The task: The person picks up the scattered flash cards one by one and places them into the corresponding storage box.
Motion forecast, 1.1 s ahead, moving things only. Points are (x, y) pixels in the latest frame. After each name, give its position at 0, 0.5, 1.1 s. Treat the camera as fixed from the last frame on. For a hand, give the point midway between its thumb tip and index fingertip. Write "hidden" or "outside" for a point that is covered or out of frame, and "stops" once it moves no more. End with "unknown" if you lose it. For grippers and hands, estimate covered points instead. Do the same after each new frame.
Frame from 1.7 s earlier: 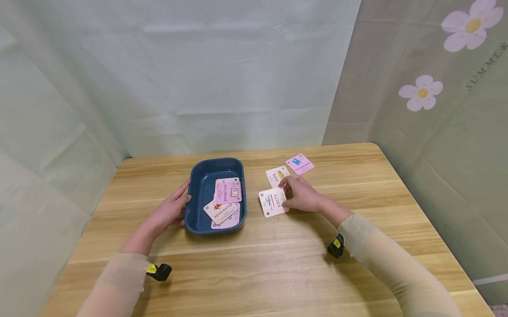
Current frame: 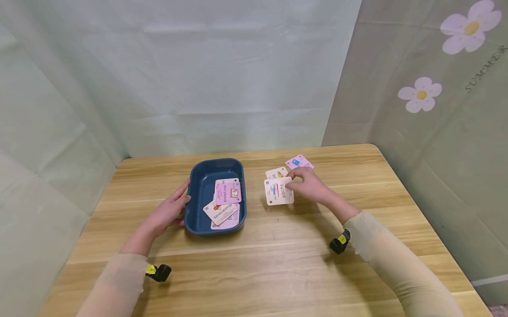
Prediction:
white yacht flash card: (279, 191) (280, 184) (279, 175)
right hand: (279, 185) (280, 179) (280, 170)

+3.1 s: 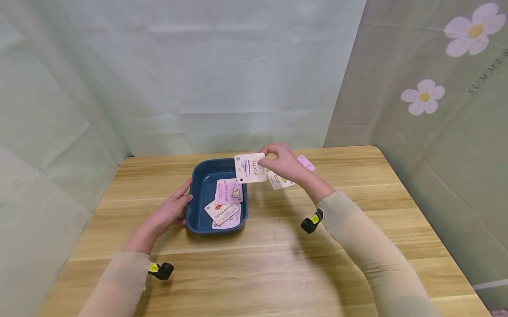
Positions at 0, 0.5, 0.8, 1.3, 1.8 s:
white yacht flash card: (250, 168) (242, 168) (237, 169) (230, 173) (225, 180)
right hand: (251, 161) (243, 161) (237, 161) (230, 165) (224, 172)

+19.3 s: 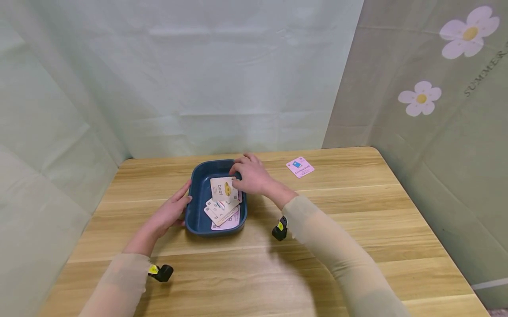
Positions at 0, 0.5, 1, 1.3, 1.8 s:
right hand: (223, 179) (226, 175) (232, 163) (241, 161) (260, 162)

